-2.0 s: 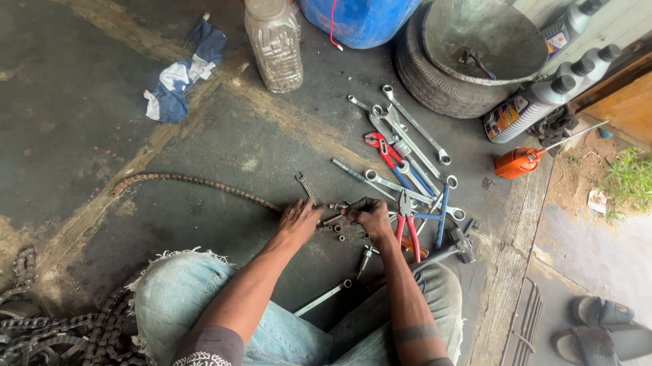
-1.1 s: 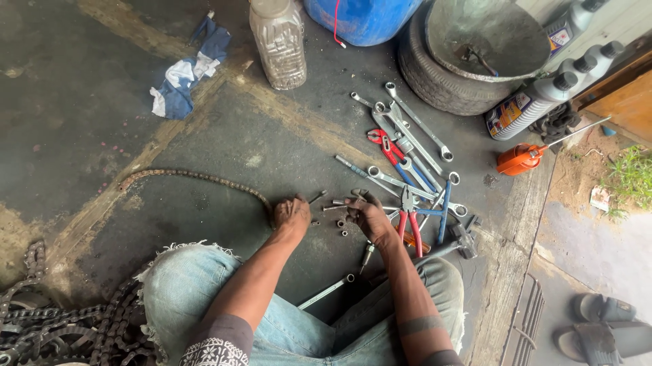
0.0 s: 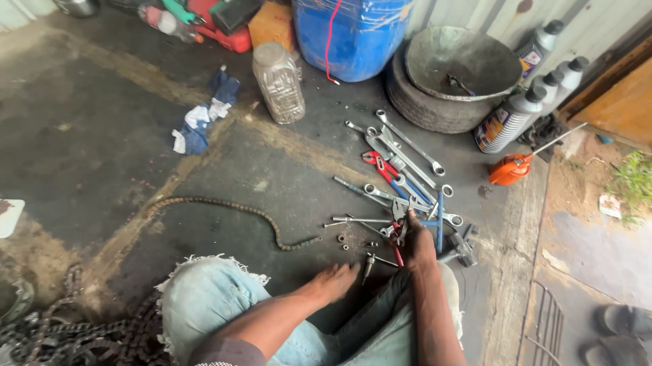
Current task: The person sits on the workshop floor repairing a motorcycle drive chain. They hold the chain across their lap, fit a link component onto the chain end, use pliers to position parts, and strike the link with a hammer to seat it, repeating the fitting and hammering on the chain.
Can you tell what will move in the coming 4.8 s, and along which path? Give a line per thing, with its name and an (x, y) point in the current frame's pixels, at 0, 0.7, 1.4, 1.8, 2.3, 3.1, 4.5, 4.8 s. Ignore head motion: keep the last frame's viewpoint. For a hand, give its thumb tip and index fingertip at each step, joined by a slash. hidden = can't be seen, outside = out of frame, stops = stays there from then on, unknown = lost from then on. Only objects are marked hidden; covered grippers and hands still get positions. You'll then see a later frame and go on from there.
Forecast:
small dark combination spanner: (393, 229) (401, 231) (392, 234) (378, 236) (370, 225) (376, 234) (389, 236) (355, 252)
long silver ring spanner: (332, 287) (331, 263) (392, 262) (379, 272) (345, 257) (337, 267) (164, 210) (270, 221)
left hand: (345, 286)/(355, 263) (328, 272)/(332, 251) (364, 292)/(371, 264) (379, 274)/(383, 253) (356, 237)/(358, 235) (364, 250)/(349, 240) (106, 208)/(136, 188) (266, 181)/(278, 186)
right hand: (412, 209)/(404, 215) (412, 216)/(403, 219) (401, 215)/(395, 220) (389, 219)/(382, 228) (374, 226)/(370, 221) (385, 221)/(377, 219) (397, 222)/(391, 221) (327, 257)/(319, 251)

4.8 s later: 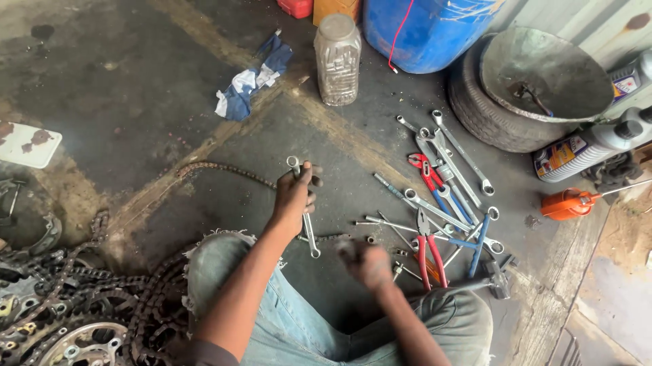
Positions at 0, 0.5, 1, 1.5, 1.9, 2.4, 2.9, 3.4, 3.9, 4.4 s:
small dark combination spanner: (375, 250) (313, 263) (312, 261) hidden hidden hidden hidden hidden hidden hidden
long silver ring spanner: (305, 208) (298, 211) (303, 226) (315, 228) (327, 268) (331, 267) (332, 264) stops
small dark chain breaker block: hidden hidden hidden hidden (394, 249) (391, 241) (390, 238) (391, 240) (395, 236) (381, 241)
short steel bolt: hidden hidden hidden (317, 257) (382, 261) (386, 240) (379, 236) (377, 237) (376, 233) hidden
left hand: (304, 163)/(315, 171) (313, 175)/(318, 182) (332, 196)/(328, 201) (334, 218)/(324, 215) (362, 247)/(356, 220) (373, 230)/(366, 232) (366, 219)/(347, 240) (367, 218)/(346, 241) (367, 217)/(348, 239) (366, 214)/(354, 233)
right hand: (348, 252)/(342, 244) (326, 261)/(320, 246) (324, 266)/(302, 252) (334, 263)/(326, 255) (385, 249)/(381, 252) (386, 234)/(383, 247) (380, 238)/(381, 237) (378, 242)/(379, 236) (385, 237)/(382, 235) (369, 248)/(368, 241)

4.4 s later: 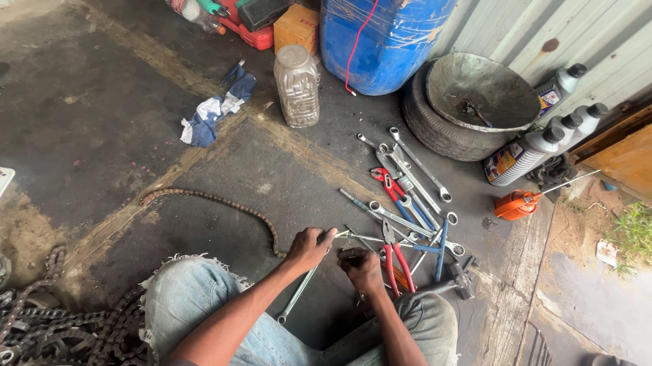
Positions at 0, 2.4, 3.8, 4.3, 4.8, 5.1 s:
clear plastic jar: (297, 87) (278, 97) (295, 179) (296, 183) stops
right hand: (340, 263)/(340, 257) (281, 111)/(298, 63) (290, 186)/(325, 164) (289, 187)/(323, 160) (300, 195)/(328, 165) (302, 196)/(327, 167)

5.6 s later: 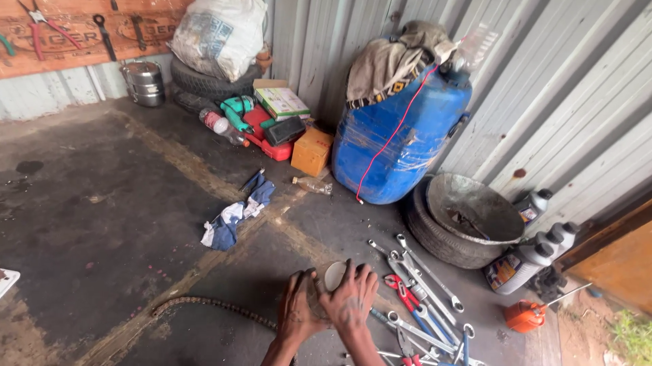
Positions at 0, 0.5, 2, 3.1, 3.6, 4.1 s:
clear plastic jar: (328, 290) (327, 303) (324, 286) (340, 286) stops
left hand: (339, 321)/(309, 270) (332, 336)/(311, 275) (336, 316)/(311, 261) stops
right hand: (314, 277)/(355, 262) (336, 317)/(333, 273) (318, 304)/(325, 256) (326, 302)/(355, 257) (349, 307)/(342, 251) (330, 289)/(356, 263)

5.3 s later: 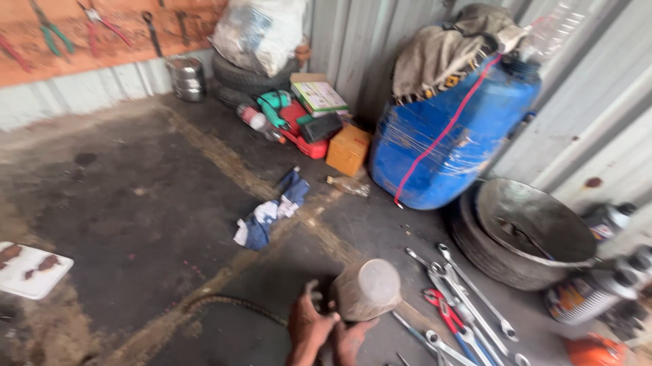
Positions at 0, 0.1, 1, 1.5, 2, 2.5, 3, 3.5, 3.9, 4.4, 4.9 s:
clear plastic jar: (365, 291) (369, 270) (361, 191) stops
left hand: (338, 317)/(315, 284) (338, 318)/(317, 288) outside/(338, 334) outside outside outside outside outside outside outside (351, 365)/(352, 360)
right hand: (334, 309)/(381, 315) (337, 285)/(379, 288) outside outside outside outside outside outside/(373, 359) (401, 365)/(395, 355) outside outside

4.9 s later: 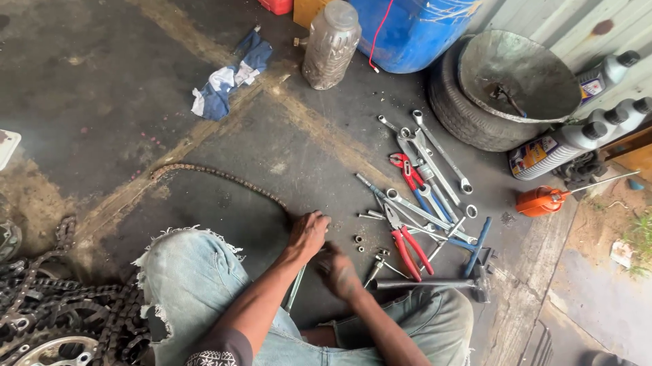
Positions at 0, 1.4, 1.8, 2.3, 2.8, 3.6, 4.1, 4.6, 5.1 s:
red-handled combination pliers: (402, 237) (402, 237) (402, 237) (402, 237) (406, 247) (437, 212) (416, 226) stops
metal-handled hammer: (440, 284) (440, 284) (440, 284) (440, 284) (440, 284) (440, 284) (426, 283) (468, 270) (463, 269)
blue T-handle wrench: (477, 248) (477, 248) (477, 248) (477, 248) (477, 248) (487, 223) (486, 240) stops
large silver double ring spanner: (432, 218) (432, 218) (432, 218) (432, 218) (432, 218) (443, 202) stops
long steel T-handle socket wrench: (393, 203) (393, 203) (393, 203) (393, 203) (393, 203) (402, 193) (405, 203) stops
left hand: (323, 226)/(324, 222) (324, 222)/(330, 217) (324, 222)/(330, 217) (327, 222)/(330, 213) (332, 234)/(332, 216) (335, 239)/(337, 220) (336, 246)/(341, 225) (335, 247)/(338, 229) (331, 234)/(333, 231)
right hand: (321, 267)/(318, 255) (350, 230)/(347, 219) (348, 230)/(347, 222) (348, 231)/(349, 225) (379, 228)/(393, 216) (422, 214)/(431, 195) (402, 284)/(403, 266) (429, 248)/(431, 248) (357, 279)/(356, 278)

